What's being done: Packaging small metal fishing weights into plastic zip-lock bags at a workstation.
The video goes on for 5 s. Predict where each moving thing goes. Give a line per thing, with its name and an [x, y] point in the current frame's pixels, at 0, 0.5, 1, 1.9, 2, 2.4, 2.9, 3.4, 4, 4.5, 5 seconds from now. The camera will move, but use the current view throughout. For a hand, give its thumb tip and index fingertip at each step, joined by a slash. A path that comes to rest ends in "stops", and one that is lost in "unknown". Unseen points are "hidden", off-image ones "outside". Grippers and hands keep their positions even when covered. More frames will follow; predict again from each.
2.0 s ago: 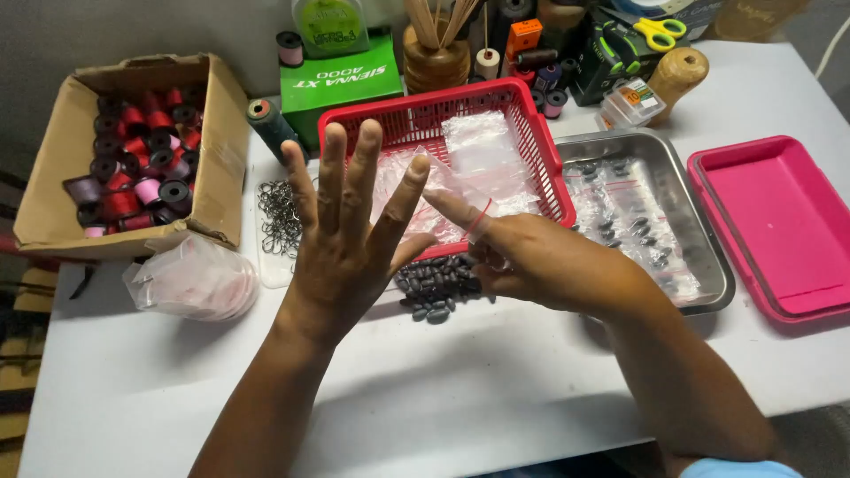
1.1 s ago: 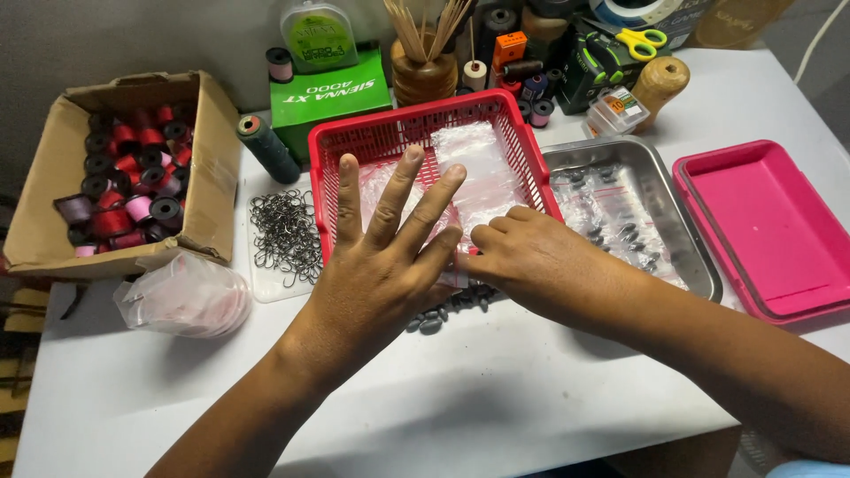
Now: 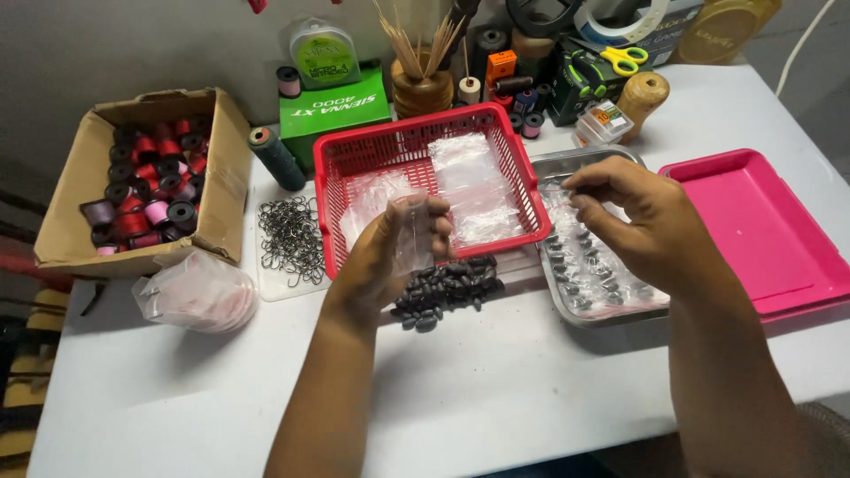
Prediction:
small clear zip-lock bag with red strip: [413, 236] [438, 252] [442, 258] [451, 273] [453, 279] [450, 290] [460, 272] [469, 279] [464, 268] stops
small dark oval fishing weight: hidden [534, 177] [530, 183] [464, 235] [458, 248] [451, 272] [457, 241] [459, 251] [473, 202] [465, 219] [465, 261]
left hand: [394, 206]/[446, 210] [399, 211]/[473, 220] [410, 213]/[482, 225] [402, 221]/[474, 252] [405, 222]/[480, 252] [412, 225]/[480, 266] [420, 227]/[496, 257] [433, 224]/[495, 239] stops
right hand: [576, 204]/[566, 190] [530, 192]/[530, 169] [527, 200]/[523, 182] [463, 249]/[460, 237] [461, 258]/[452, 250] [459, 281]/[442, 272] [460, 249]/[456, 245] [465, 260]/[455, 248] [471, 213]/[475, 205] [468, 219]/[463, 220] [465, 239]/[458, 237]

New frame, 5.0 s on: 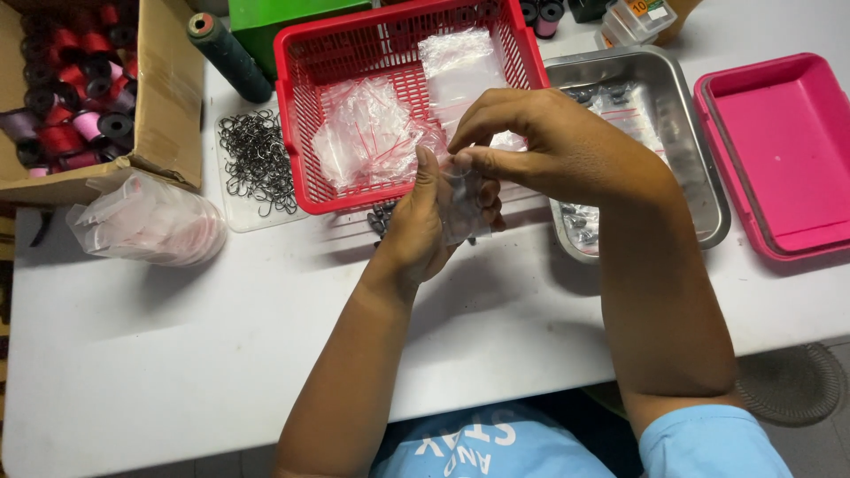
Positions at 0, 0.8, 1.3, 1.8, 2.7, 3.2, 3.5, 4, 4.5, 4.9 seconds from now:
small clear zip-lock bag with red strip: [461, 200] [472, 158] [476, 155] [479, 159] [464, 159] [456, 159] stops
small dark oval fishing weight: [460, 190] hidden hidden hidden [456, 175] [456, 171] [458, 173] [457, 172] [455, 175] [453, 179]
left hand: [418, 148]/[493, 169] [499, 189]/[495, 183] [500, 188]/[495, 182] [471, 175]/[474, 154] [457, 156]/[457, 154] [439, 150]/[444, 141] [445, 153]/[451, 149] [441, 153]/[448, 146] [444, 151]/[450, 153] [436, 147]/[442, 147]
right hand: [459, 162]/[451, 160] [495, 138]/[496, 132] [492, 142]/[489, 139] [486, 155]/[484, 148] [475, 149]/[465, 146] stops

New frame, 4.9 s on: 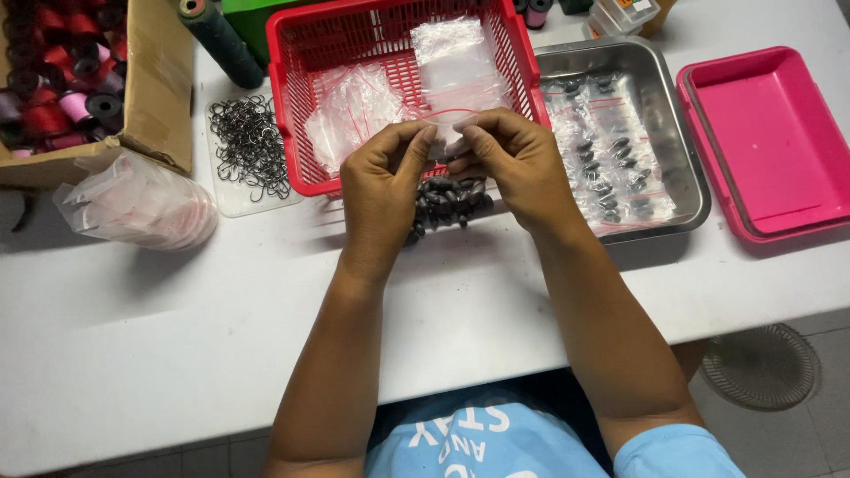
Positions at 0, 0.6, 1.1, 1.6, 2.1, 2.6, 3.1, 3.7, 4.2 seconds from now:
left hand: [428, 125]/[435, 126] [436, 131]/[438, 123] [428, 128]/[437, 127] [436, 133]/[440, 126] [433, 133]/[437, 128] [430, 131]/[436, 130] [432, 128]/[438, 128] [432, 127]/[438, 126] [446, 144]/[444, 128]
right hand: [469, 129]/[457, 128] [465, 138]/[459, 131] [462, 140]/[457, 133] [464, 137]/[460, 131] [461, 142]/[458, 133] [463, 137]/[458, 138] [465, 133]/[461, 139] [468, 126]/[462, 133] [460, 143]/[456, 135]

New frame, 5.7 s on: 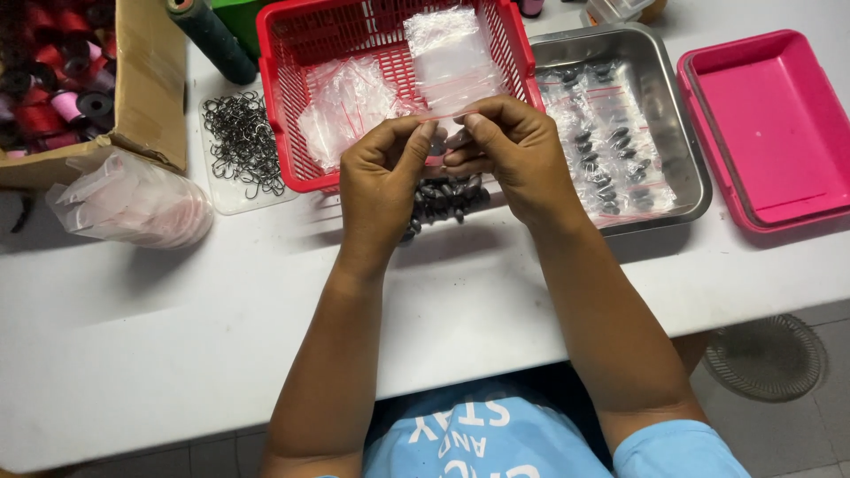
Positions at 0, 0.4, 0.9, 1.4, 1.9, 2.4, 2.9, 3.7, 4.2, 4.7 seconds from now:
left hand: [428, 121]/[435, 118] [428, 122]/[436, 119] [436, 131]/[438, 123] [448, 135]/[452, 127] [452, 136]/[456, 130] [452, 138]/[456, 131] [452, 137]/[456, 129] [452, 135]/[453, 128] [449, 136]/[452, 135] [446, 134]/[449, 136]
right hand: [467, 119]/[460, 117] [467, 117]/[460, 120] [463, 122]/[456, 124] [458, 131]/[459, 126] [458, 131]/[461, 127] [459, 133]/[460, 129] [461, 133]/[462, 128] [468, 131]/[468, 130] [472, 123]/[476, 126] [476, 122]/[478, 124]

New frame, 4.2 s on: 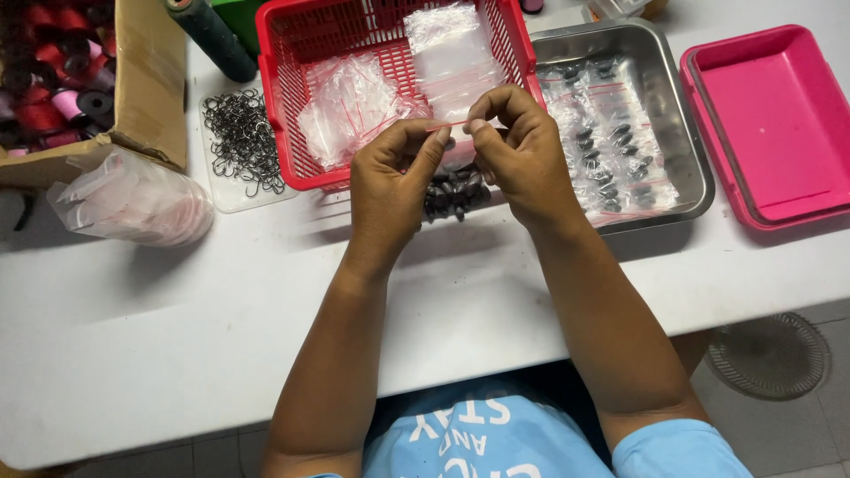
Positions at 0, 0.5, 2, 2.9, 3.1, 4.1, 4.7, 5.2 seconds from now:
left hand: [448, 133]/[451, 132] [445, 131]/[448, 133] [466, 140]/[463, 102] [441, 128]/[442, 125] [448, 133]/[446, 129] stops
right hand: [471, 120]/[476, 124] [475, 119]/[477, 122] [459, 129]/[458, 122] [449, 135]/[454, 123] [447, 135]/[449, 127] [458, 137]/[462, 131] [461, 135]/[464, 129] [466, 132]/[469, 131]

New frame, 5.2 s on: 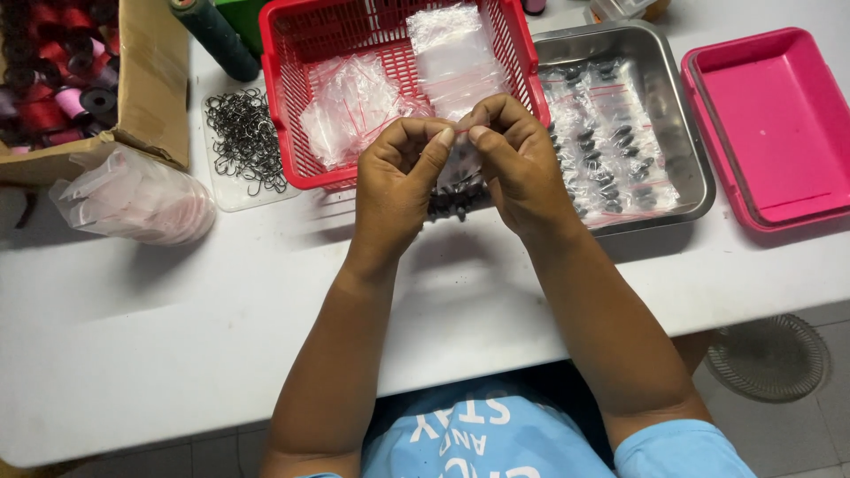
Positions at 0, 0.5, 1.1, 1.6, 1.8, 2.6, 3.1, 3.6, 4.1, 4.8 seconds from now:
small clear zip-lock bag with red strip: [461, 157] [460, 157] [457, 154] [459, 158] [454, 155] [451, 152] [454, 150] [450, 148] [452, 147] [455, 129]
left hand: [451, 132]/[452, 131] [448, 134]/[449, 133] [440, 130]/[443, 130] [450, 130]/[450, 133] [439, 126]/[443, 127] [437, 127]/[441, 129] [445, 127]/[441, 122] [431, 117]/[446, 115] [434, 118]/[446, 113] [466, 143]/[452, 99]
right hand: [468, 132]/[471, 130] [473, 126]/[475, 126] [483, 118]/[477, 120] [462, 129]/[465, 127] [468, 122]/[464, 119] [458, 127]/[457, 123] [469, 118]/[454, 118] [474, 117]/[456, 115] [468, 119]/[450, 118] [483, 114]/[469, 97]

